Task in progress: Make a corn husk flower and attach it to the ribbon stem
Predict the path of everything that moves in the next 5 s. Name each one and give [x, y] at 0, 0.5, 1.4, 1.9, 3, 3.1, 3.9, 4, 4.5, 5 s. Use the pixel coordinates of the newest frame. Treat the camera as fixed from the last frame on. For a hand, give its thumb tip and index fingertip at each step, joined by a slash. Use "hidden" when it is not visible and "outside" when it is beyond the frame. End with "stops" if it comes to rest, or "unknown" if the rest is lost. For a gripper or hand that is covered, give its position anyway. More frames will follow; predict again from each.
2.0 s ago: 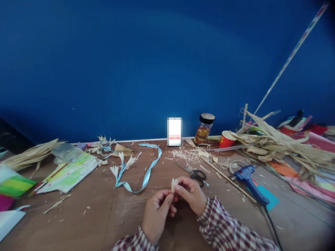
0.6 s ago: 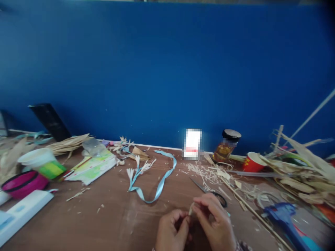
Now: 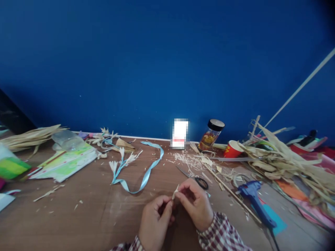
small corn husk flower: [175, 193] [173, 193] [172, 195] [175, 192] [174, 200] [174, 199] [180, 207] [180, 208] [173, 199] [175, 199]
left hand: [174, 200]/[176, 205] [174, 200]/[177, 201] [172, 200]/[176, 198] [174, 202]/[177, 201] [171, 201]/[175, 198] [170, 201]/[174, 198] [175, 209]/[181, 207] [175, 210]/[181, 206] [169, 201]/[170, 197] [171, 198]/[171, 195]
right hand: [178, 192]/[178, 192] [179, 197]/[176, 196] [177, 209]/[173, 206] [184, 192]/[180, 186] [189, 196]/[183, 197] [190, 191]/[185, 191] [179, 195]/[181, 202] [179, 196]/[181, 202] [180, 192]/[178, 200] [172, 201]/[174, 198]

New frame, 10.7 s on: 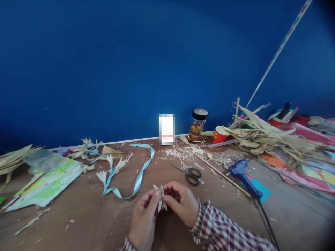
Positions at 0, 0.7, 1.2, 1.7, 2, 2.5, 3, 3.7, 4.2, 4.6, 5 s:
small corn husk flower: [161, 197] [163, 200] [164, 199] [162, 196] [164, 199] [165, 186] [165, 188] [167, 193] [165, 190] [165, 186] [167, 187]
left hand: [160, 193]/[162, 192] [162, 193]/[163, 201] [161, 192]/[164, 200] [161, 192]/[163, 201] [163, 195]/[164, 201] [164, 196]/[165, 190] [169, 191]/[169, 191] [167, 196]/[169, 197] [166, 195]/[168, 192] stops
right hand: [163, 198]/[161, 192] [164, 199]/[163, 198] [166, 195]/[163, 198] [167, 195]/[165, 198] [168, 195]/[166, 198] [167, 190]/[168, 192] [170, 188]/[172, 189] [167, 192]/[171, 192] [167, 192]/[168, 191] [168, 188]/[166, 189] [169, 187]/[169, 190]

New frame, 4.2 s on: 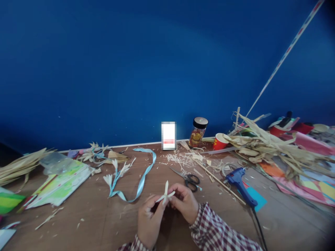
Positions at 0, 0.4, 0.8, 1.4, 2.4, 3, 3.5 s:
single corn husk petal: hidden hidden hidden hidden [176, 198] [171, 188] hidden

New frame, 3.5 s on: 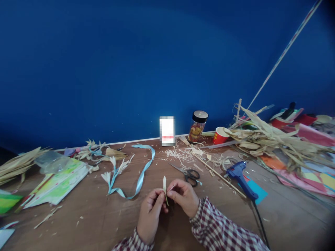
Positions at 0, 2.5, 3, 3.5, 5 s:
small corn husk flower: [165, 189] hidden hidden [159, 185] [158, 181]
blue hot glue gun: [240, 176] [240, 176] [250, 171] [279, 169] [182, 199]
right hand: [167, 192]/[169, 192] [217, 183]/[213, 182] [251, 180]/[255, 177] [282, 182]/[274, 174] [187, 213]/[181, 200]

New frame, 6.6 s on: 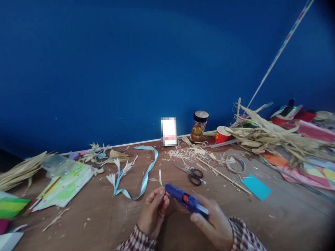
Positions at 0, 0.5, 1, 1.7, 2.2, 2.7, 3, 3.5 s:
blue hot glue gun: [186, 200] [188, 198] [189, 197] [192, 197] [188, 198] [187, 197] [191, 195] [189, 197]
right hand: [192, 214]/[185, 200] [193, 211]/[186, 199] [194, 210]/[187, 200] [198, 212]/[191, 205] [194, 211]/[186, 199] [193, 209]/[187, 202] [198, 206]/[194, 210] [193, 209]/[192, 212]

